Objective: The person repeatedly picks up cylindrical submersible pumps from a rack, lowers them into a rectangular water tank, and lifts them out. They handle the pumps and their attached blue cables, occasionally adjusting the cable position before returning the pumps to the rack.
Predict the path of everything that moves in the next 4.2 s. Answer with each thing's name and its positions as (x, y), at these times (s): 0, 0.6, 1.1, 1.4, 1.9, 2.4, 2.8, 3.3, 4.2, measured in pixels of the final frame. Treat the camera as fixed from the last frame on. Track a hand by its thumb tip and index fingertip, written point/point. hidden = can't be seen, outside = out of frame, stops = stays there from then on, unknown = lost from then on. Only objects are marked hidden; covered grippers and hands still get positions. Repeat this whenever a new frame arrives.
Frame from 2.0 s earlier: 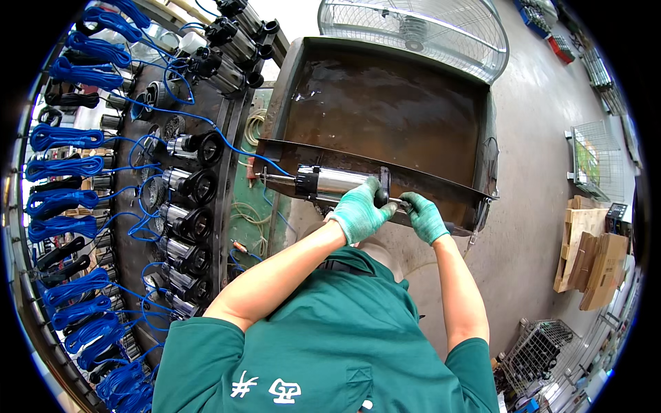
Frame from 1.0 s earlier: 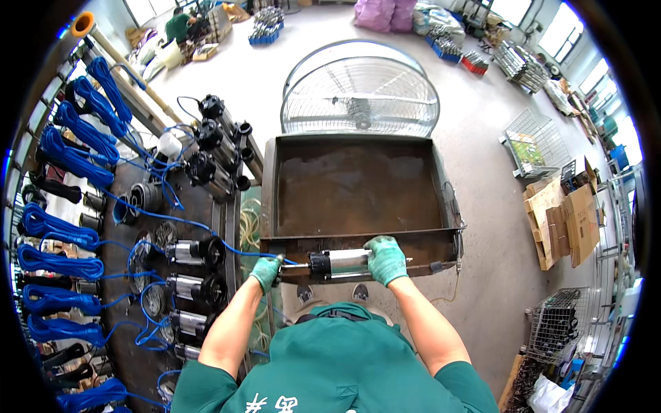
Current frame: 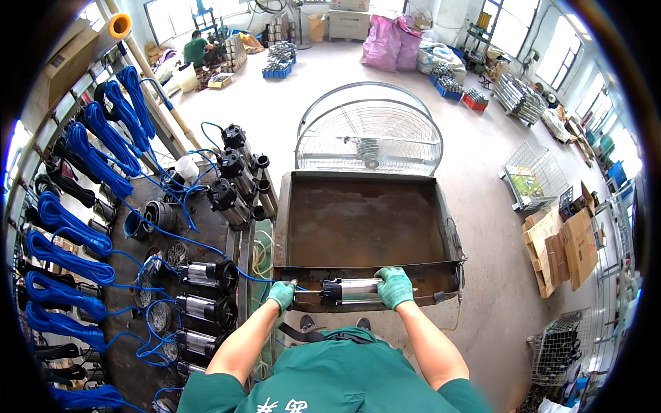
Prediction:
dark T-handle socket wrench: (306, 291) (307, 292) (309, 292) (307, 293) (306, 293) (307, 292) (289, 307) (282, 273) (293, 275)
left hand: (297, 282)/(296, 292) (293, 302)/(299, 288) (299, 292)/(296, 284) (290, 300)/(296, 287) (295, 283)/(297, 290) (299, 281)/(301, 291) (284, 288)/(287, 292) (264, 268)/(262, 265) (335, 307)/(336, 276)

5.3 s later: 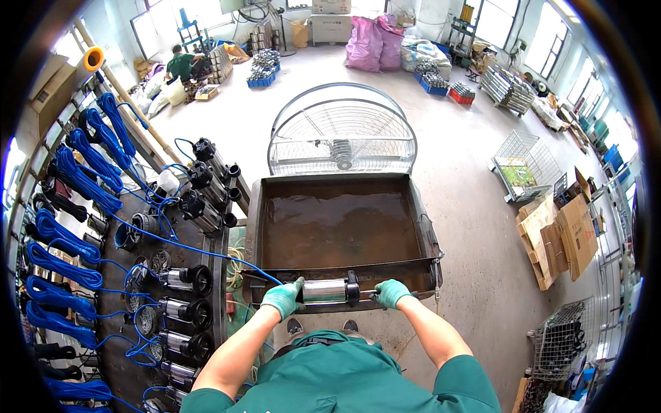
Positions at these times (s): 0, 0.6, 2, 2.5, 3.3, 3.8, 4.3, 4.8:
steel submersible pump with blue cable: (326, 291) (328, 290) (312, 290) (335, 287) (373, 282) (322, 291) (361, 282) (372, 280)
silver T-handle socket wrench: (369, 292) (369, 292) (379, 283) (433, 271) (432, 272) (432, 272) (432, 272) hidden
left hand: (301, 307)/(301, 277) (301, 307)/(301, 277) (261, 311)/(251, 301) (256, 287)/(254, 287) (314, 293)/(311, 287) (250, 290)/(245, 291) (278, 292)/(273, 289) (305, 288)/(299, 282)
right hand: (372, 297)/(378, 296) (379, 291)/(370, 287) (389, 292)/(389, 290) (428, 283)/(436, 281) (392, 290)/(395, 283) (356, 280)/(363, 274) (386, 278)/(389, 273) (392, 282)/(392, 276)

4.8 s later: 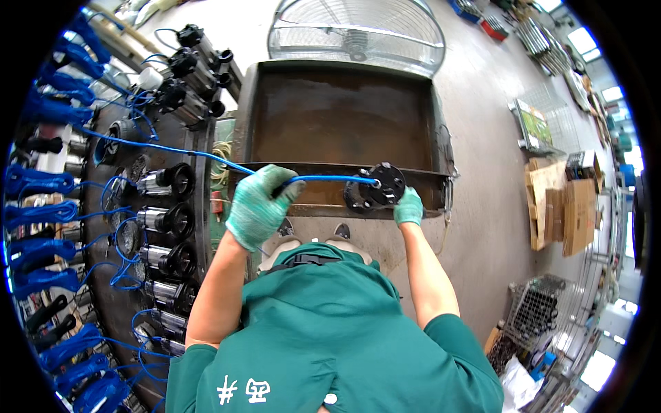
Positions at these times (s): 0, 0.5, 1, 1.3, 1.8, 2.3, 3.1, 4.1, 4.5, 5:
steel submersible pump with blue cable: (379, 188) (348, 187) (254, 150) (202, 136) (183, 146) (172, 143) stops
steel submersible pump with blue cable: (185, 103) (185, 103) (185, 103) (185, 103) (185, 103) (186, 97) (296, 155) (321, 190) (313, 188) (314, 187)
left hand: (305, 188)/(298, 180) (244, 160)/(236, 158) (164, 141)/(159, 143) (146, 143)/(143, 144) (132, 154)/(128, 147) (151, 89)/(170, 86) (205, 104)/(223, 134) (275, 192)/(269, 187) (291, 202)/(272, 183) (292, 202)/(275, 188)
right hand: (399, 194)/(400, 187) (393, 195)/(389, 183) (280, 139)/(287, 128) (191, 124)/(207, 113) (176, 138)/(191, 128) (291, 171)/(293, 172) (346, 186)/(346, 165) (368, 199)/(381, 183) (440, 216)/(449, 220) (432, 201)/(428, 206)

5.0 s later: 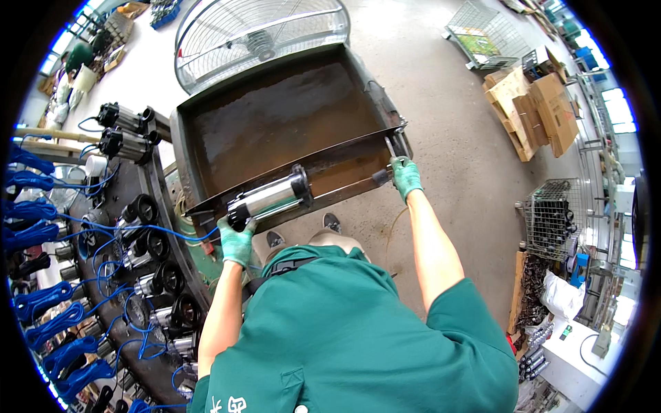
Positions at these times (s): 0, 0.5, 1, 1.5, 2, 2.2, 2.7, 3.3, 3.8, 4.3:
silver T-handle socket wrench: (393, 150) (323, 184) stops
right hand: (389, 158)/(388, 164) (331, 188)/(329, 182) (327, 187)/(326, 183) (332, 174)/(322, 176) (326, 166)/(332, 189) (326, 167)/(332, 177) (329, 173)/(330, 187) (329, 164)/(321, 179) (323, 168)/(331, 179) (328, 170)/(334, 190)

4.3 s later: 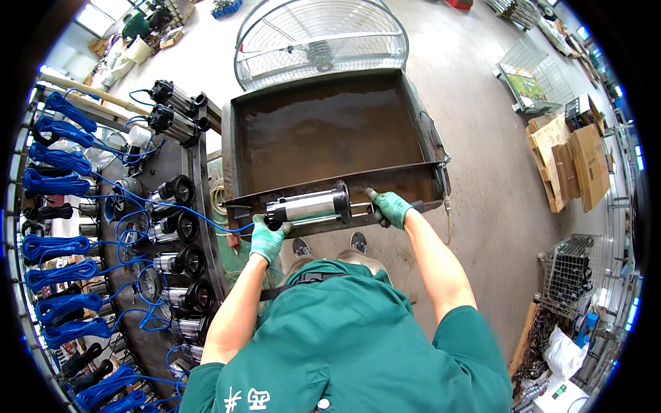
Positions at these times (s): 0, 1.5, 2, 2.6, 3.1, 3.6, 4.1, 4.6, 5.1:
metal air gun with hose: (445, 181) (445, 181) (445, 186) (426, 220) (393, 225) (392, 226) (399, 224) (439, 190) (440, 180)
right hand: (368, 191)/(371, 211) (364, 193)/(371, 210) (437, 195)/(450, 193) (407, 184)/(408, 185) (382, 193)/(378, 198) (382, 194)/(377, 199) (395, 195)/(392, 191) (438, 169)/(445, 171) (386, 165)/(392, 168)

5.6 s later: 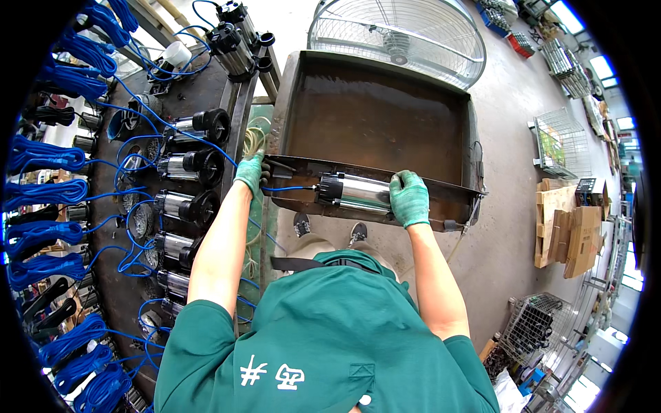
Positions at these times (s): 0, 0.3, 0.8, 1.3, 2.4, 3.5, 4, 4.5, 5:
dark T-handle socket wrench: (279, 165) (280, 165) (281, 170) (294, 186) (298, 186) stops
left hand: (263, 149)/(264, 157) (272, 151)/(268, 157) (280, 167)/(275, 169) (278, 183)/(282, 181) (291, 193)/(291, 186) (292, 191)/(294, 179) (290, 180)/(300, 177) (293, 188)/(296, 179) (281, 176)/(291, 179)

